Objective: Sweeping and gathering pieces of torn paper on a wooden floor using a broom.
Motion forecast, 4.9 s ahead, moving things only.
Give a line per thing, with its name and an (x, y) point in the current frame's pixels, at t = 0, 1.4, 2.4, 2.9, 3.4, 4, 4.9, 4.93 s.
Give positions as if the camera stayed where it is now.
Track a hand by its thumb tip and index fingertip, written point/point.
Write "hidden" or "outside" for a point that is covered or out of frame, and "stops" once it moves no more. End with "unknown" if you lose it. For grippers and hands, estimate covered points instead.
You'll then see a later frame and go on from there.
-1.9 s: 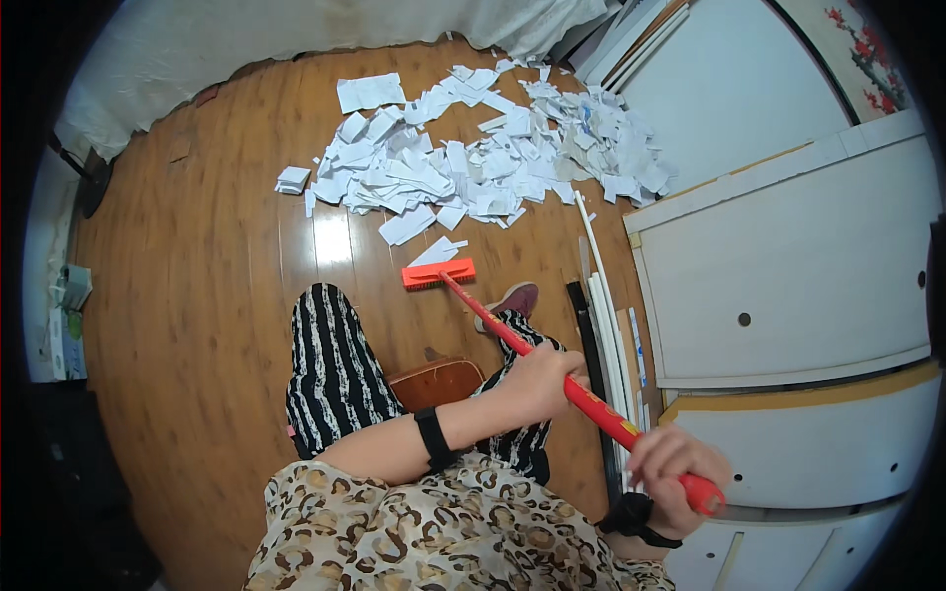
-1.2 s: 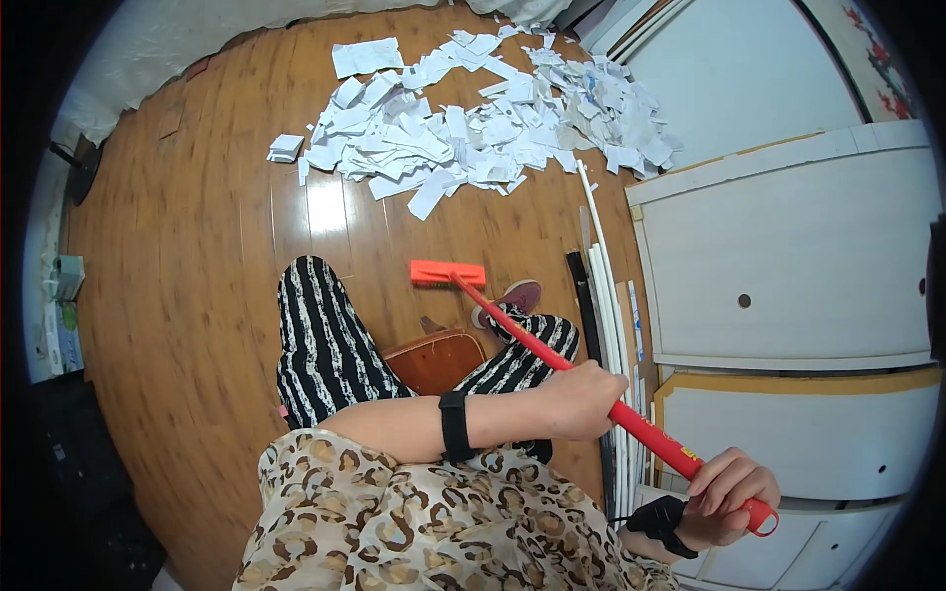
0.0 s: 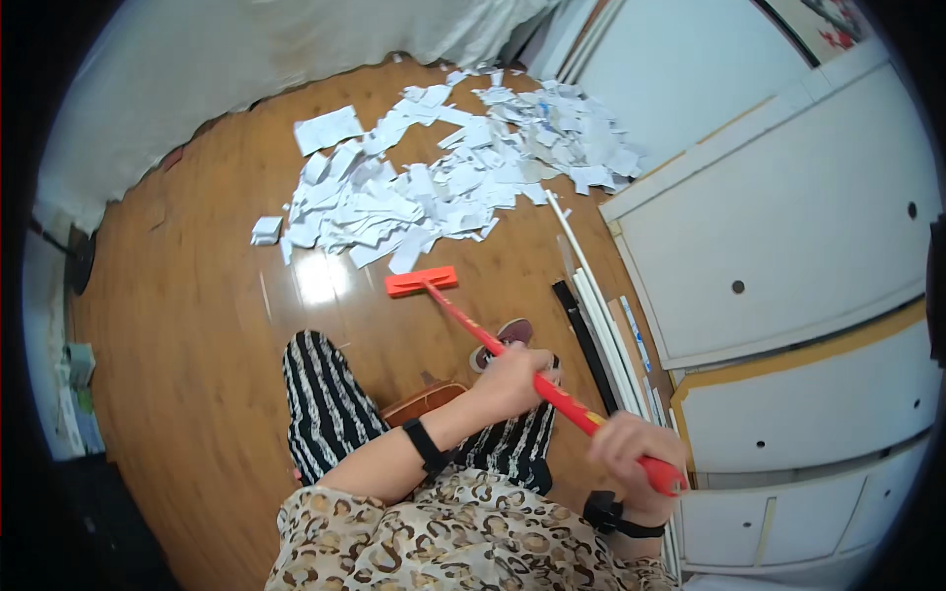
red long-handled broom: (489, 341) (557, 265) (566, 231) (543, 266) (556, 317) (548, 323) (557, 333) (564, 332)
pile of torn white paper: (449, 177) (514, 166) (518, 148) (515, 151) (480, 161) stops
left hand: (562, 374)/(535, 375) (566, 324)/(552, 323) (555, 268)/(546, 262) (535, 310)/(521, 301) (577, 356)/(555, 353) (604, 402)/(583, 395) (579, 381)/(562, 378) (590, 388)/(573, 384)
right hand: (607, 462)/(619, 470) (615, 416)/(646, 412) (598, 301)/(617, 316) (528, 361)/(544, 369) (574, 402)/(590, 414) (638, 465)/(657, 469) (594, 445)/(605, 460) (608, 454)/(618, 469)

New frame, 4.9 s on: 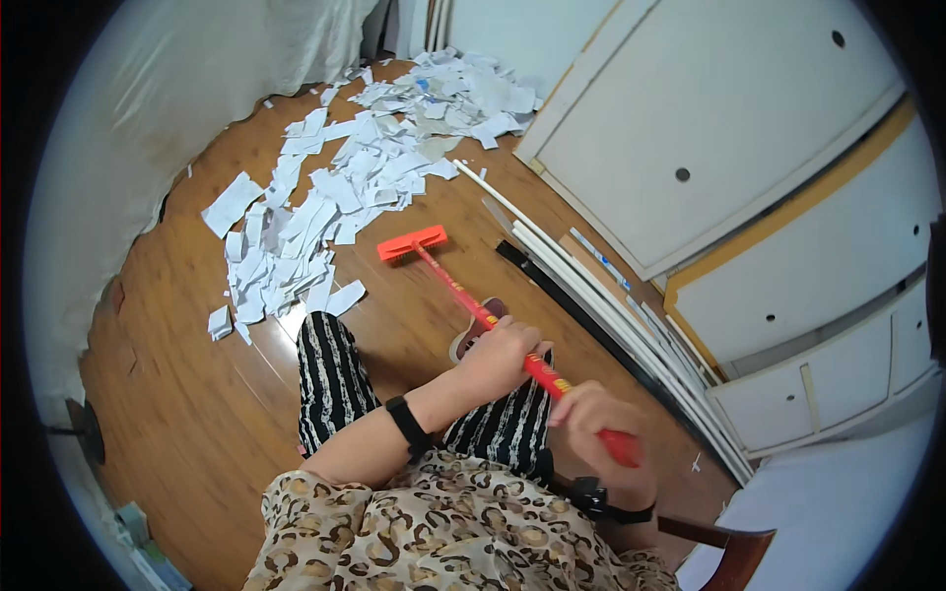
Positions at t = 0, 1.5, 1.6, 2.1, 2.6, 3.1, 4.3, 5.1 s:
red long-handled broom: (485, 316) (417, 299) (432, 297) (413, 296) (405, 312) (213, 344) (189, 345) (272, 304)
pile of torn white paper: (367, 173) (367, 173) (367, 173) (349, 173) (333, 187) (333, 187) (313, 190) (335, 180)
left hand: (546, 355)/(527, 357) (478, 322)/(467, 320) (501, 325)/(489, 321) (478, 327)/(470, 323) (494, 313)/(481, 316) (281, 307)/(278, 318) (242, 306)/(244, 320) (346, 278)/(340, 288)
right hand: (566, 435)/(586, 446) (490, 389)/(507, 397) (522, 394)/(544, 402) (476, 389)/(489, 395) (497, 395)/(508, 405) (285, 405)/(299, 411) (207, 371)/(226, 376) (330, 312)/(345, 331)

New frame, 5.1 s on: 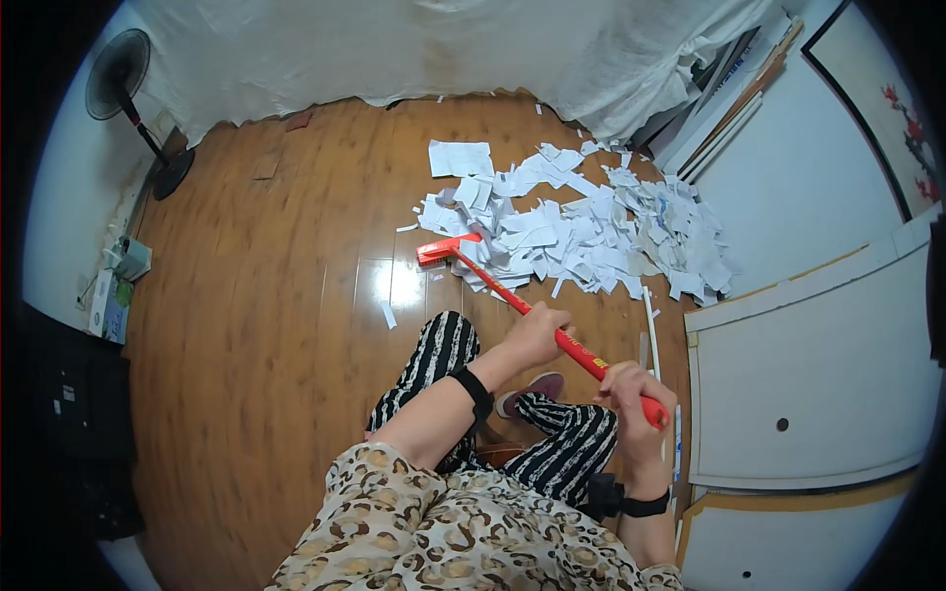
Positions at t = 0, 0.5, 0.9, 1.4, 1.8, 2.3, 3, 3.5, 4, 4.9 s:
red long-handled broom: (523, 307) (526, 321) (566, 320) (565, 306) (606, 349) (584, 300) (592, 331) (631, 370) (496, 344) (478, 332)
pile of torn white paper: (569, 229) (583, 231) (582, 231) (583, 229) (586, 233) (591, 229) (589, 235) (592, 243) (578, 249) (569, 238)
left hand: (572, 333)/(560, 335) (574, 352)/(557, 354) (596, 366)/(591, 362) (587, 356)/(578, 351) (626, 397)/(620, 393) (604, 350)/(599, 344) (607, 380)/(604, 375) (658, 422)/(639, 415) (551, 368)/(531, 373) (521, 344)/(506, 353)
right hand: (622, 380)/(613, 398) (633, 412)/(624, 430) (665, 404)/(652, 423) (629, 410)/(627, 423) (688, 435)/(674, 457) (657, 405)/(647, 416) (668, 417)/(656, 434) (715, 500)/(702, 515) (612, 453)/(627, 466) (557, 425)/(574, 436)

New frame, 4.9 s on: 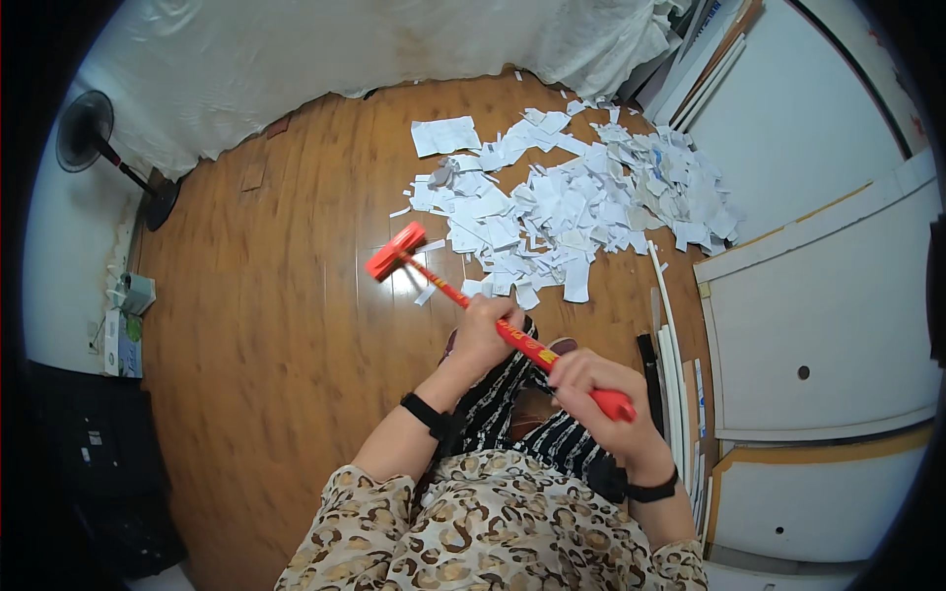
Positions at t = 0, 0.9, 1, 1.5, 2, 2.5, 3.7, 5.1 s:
red long-handled broom: (471, 307) (470, 343) (489, 343) (514, 293) (443, 290) (498, 281) (427, 292) (478, 273)
left hand: (522, 313)/(507, 325) (553, 350)/(529, 359) (566, 348)/(545, 360) (586, 314)/(565, 321) (501, 305)/(490, 311) (555, 311)/(540, 312) (486, 307)/(477, 312) (538, 297)/(526, 302)
right hand: (560, 397)/(579, 407) (636, 381)/(642, 410) (649, 387)/(653, 417) (640, 399)/(644, 416) (551, 346)/(546, 359) (613, 348)/(608, 371) (532, 348)/(527, 365) (592, 344)/(582, 364)

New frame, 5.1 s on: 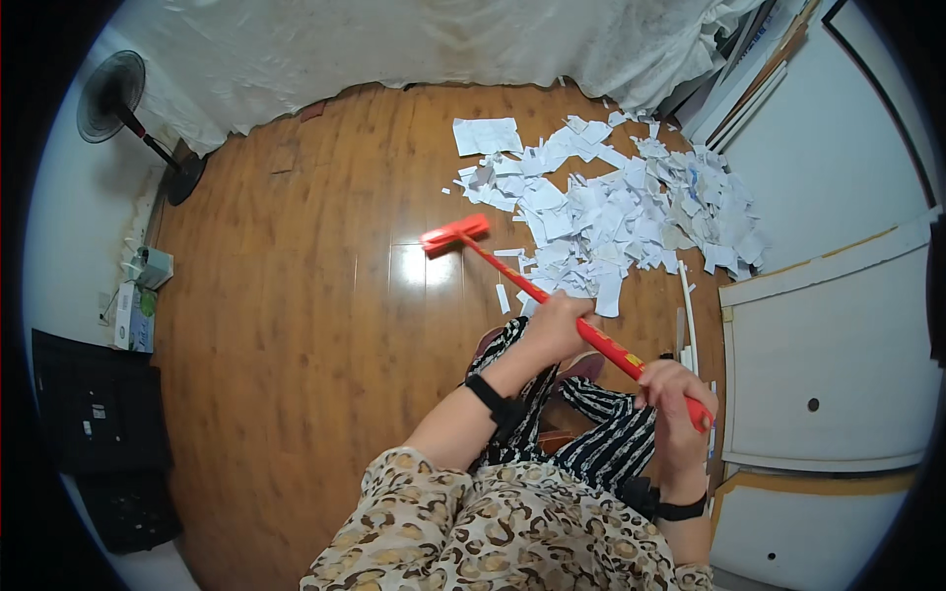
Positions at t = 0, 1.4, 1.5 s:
red long-handled broom: (541, 295) (560, 325) (568, 321)
left hand: (588, 320)/(576, 324) (603, 348)/(594, 349) (617, 347)/(607, 349)
right hand: (660, 383)/(646, 399) (682, 398)/(667, 411) (695, 400)/(681, 416)

